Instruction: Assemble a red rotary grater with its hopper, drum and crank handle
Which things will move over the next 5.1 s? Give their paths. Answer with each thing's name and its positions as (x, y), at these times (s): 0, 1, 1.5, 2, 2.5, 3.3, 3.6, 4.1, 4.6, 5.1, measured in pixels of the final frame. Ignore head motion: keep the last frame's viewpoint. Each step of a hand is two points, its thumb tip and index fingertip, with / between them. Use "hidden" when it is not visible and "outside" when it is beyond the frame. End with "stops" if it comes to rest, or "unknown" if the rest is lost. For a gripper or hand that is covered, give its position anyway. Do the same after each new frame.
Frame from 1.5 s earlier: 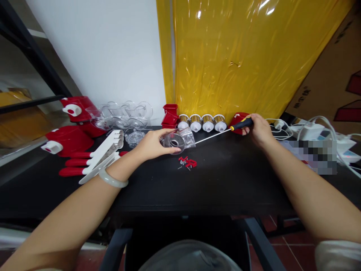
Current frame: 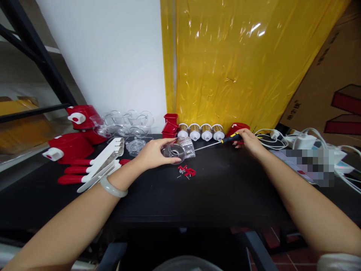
clear plastic grater hopper: (179, 150) (180, 151) (181, 151) (180, 150) (178, 149) (206, 128) (214, 129) stops
black and yellow screwdriver: (222, 142) (197, 148) stops
red grater base with white knob: (237, 131) (237, 135) (239, 132) (226, 155) (211, 155) stops
left hand: (178, 160)/(176, 139) (180, 161)/(176, 140) (181, 163)/(177, 140) (181, 163)/(177, 140) (177, 160)/(175, 135) (213, 132)/(210, 121) (235, 123)/(222, 115) (224, 113)/(216, 98) (219, 115)/(217, 103) (219, 116)/(217, 103)
right hand: (236, 132)/(236, 134) (238, 132)/(245, 128) (233, 127)/(248, 119) (226, 157)/(227, 130) (213, 160)/(209, 134) (203, 145)/(211, 99) (212, 139)/(220, 108) (219, 134)/(225, 119) (217, 139)/(224, 122) (217, 141)/(225, 123)

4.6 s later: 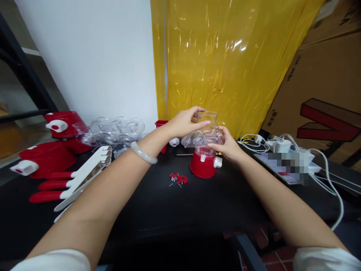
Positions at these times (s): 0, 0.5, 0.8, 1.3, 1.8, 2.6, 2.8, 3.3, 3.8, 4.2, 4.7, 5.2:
left hand: (209, 124)/(206, 113) (208, 125)/(207, 113) (211, 129)/(206, 115) (214, 133)/(206, 116) (213, 134)/(199, 111) (203, 157)/(187, 139) (201, 162)/(187, 149) (207, 163)/(206, 149) (207, 164)/(207, 149) stops
right hand: (208, 146)/(213, 130) (207, 148)/(214, 131) (206, 150)/(213, 131) (211, 107)/(209, 86) (201, 121)/(189, 113) (203, 123)/(198, 114) (203, 122)/(197, 112) (203, 122)/(198, 115) (197, 121)/(202, 116) (194, 115)/(203, 112) (194, 112)/(209, 112) (194, 111)/(207, 111)

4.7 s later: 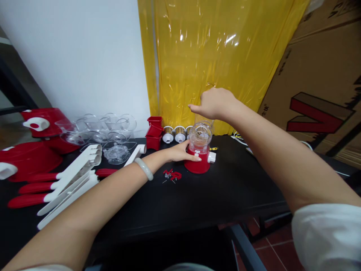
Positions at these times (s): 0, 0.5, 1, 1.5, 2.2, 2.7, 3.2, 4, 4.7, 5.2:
clear plastic grater hopper: (200, 134) (200, 134) (200, 134) (202, 133) (200, 130) (207, 123) (183, 118) (155, 138) (156, 143) (154, 144)
left hand: (202, 160)/(203, 143) (202, 160)/(203, 144) (202, 160)/(203, 144) (202, 160)/(203, 143) (201, 161)/(203, 142) (200, 159)/(198, 140) (177, 130)/(184, 132) (160, 147)/(144, 133) (163, 149)/(147, 138) (160, 148)/(138, 128)
right hand: (187, 107)/(202, 107) (187, 106)/(200, 106) (188, 107)/(202, 107) (190, 113)/(198, 110) (201, 118)/(191, 106) (220, 104)/(214, 92) (201, 121)/(207, 107) (207, 155)/(206, 153) (194, 137)/(194, 130) (152, 135)/(157, 133)

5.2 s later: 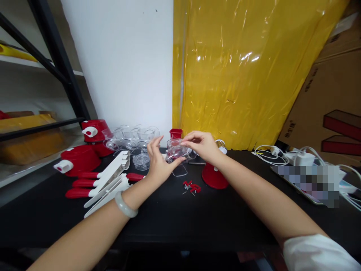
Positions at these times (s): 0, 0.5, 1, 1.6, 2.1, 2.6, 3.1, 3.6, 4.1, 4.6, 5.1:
black and yellow screwdriver: (200, 163) (200, 163) (200, 163) (231, 163) (221, 150) (248, 126) (223, 125) (220, 125) stops
left hand: (183, 158)/(166, 139) (176, 158)/(181, 157) (176, 155)/(179, 155) (175, 154)/(176, 154) (175, 155)/(176, 154) (179, 159)/(180, 159) (178, 156)/(179, 156) stops
right hand: (180, 146)/(183, 144) (177, 157)/(181, 158) (214, 134)/(217, 138) (234, 170)/(233, 162) (233, 142)/(234, 141) (266, 113)/(262, 116) (246, 102)/(244, 109) (243, 104)/(240, 110) (242, 105)/(240, 110) (243, 104)/(241, 110) (240, 107)/(240, 110)

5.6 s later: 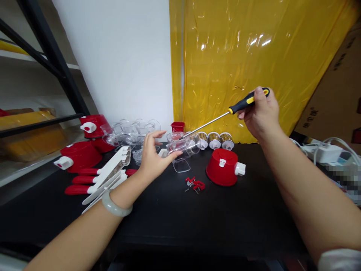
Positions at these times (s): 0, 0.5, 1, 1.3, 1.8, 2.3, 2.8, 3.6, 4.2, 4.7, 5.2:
clear plastic grater hopper: (182, 148) (182, 148) (178, 150) (181, 150) (182, 150) (182, 151) (183, 150) (183, 152) (183, 153) stops
black and yellow screwdriver: (231, 111) (231, 110) (243, 109) (242, 112) (238, 115) (239, 115) (237, 117) (231, 119) (229, 124) (232, 123) (235, 124)
left hand: (180, 153)/(166, 133) (184, 163)/(164, 132) (180, 159)/(173, 131) (181, 163)/(178, 134) (181, 163)/(178, 135) (181, 163)/(178, 135) (182, 165)/(180, 136) (182, 165)/(179, 137) (183, 164)/(179, 139) (183, 166)/(181, 140) (184, 168)/(183, 141)
right hand: (256, 87)/(256, 95) (257, 86)/(257, 95) (271, 82)/(270, 91) (264, 91)/(265, 97) (256, 94)/(259, 101) (256, 95)/(257, 103) (253, 95)/(253, 105) (247, 101)/(246, 104) (247, 104)/(241, 107) (250, 104)/(246, 108) (257, 95)/(250, 111)

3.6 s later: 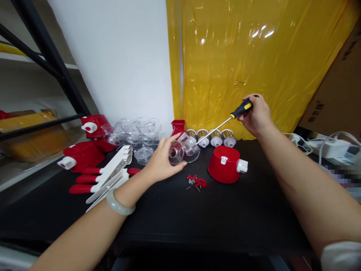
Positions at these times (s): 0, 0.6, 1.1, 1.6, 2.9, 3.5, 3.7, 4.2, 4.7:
black and yellow screwdriver: (232, 116) (231, 120) (234, 120) (237, 121) (232, 123) (244, 137) stops
left hand: (184, 163)/(180, 135) (184, 162)/(179, 137) (184, 164)/(182, 138) (185, 166)/(183, 139) (185, 164)/(179, 138) (186, 167)/(183, 142) stops
right hand: (249, 97)/(248, 99) (249, 100)/(243, 103) (252, 99)/(248, 104) (260, 90)/(253, 107) (250, 101)/(247, 109) (276, 118)/(264, 128) (273, 124)/(261, 126) (275, 124)/(261, 130) (274, 123)/(263, 127)

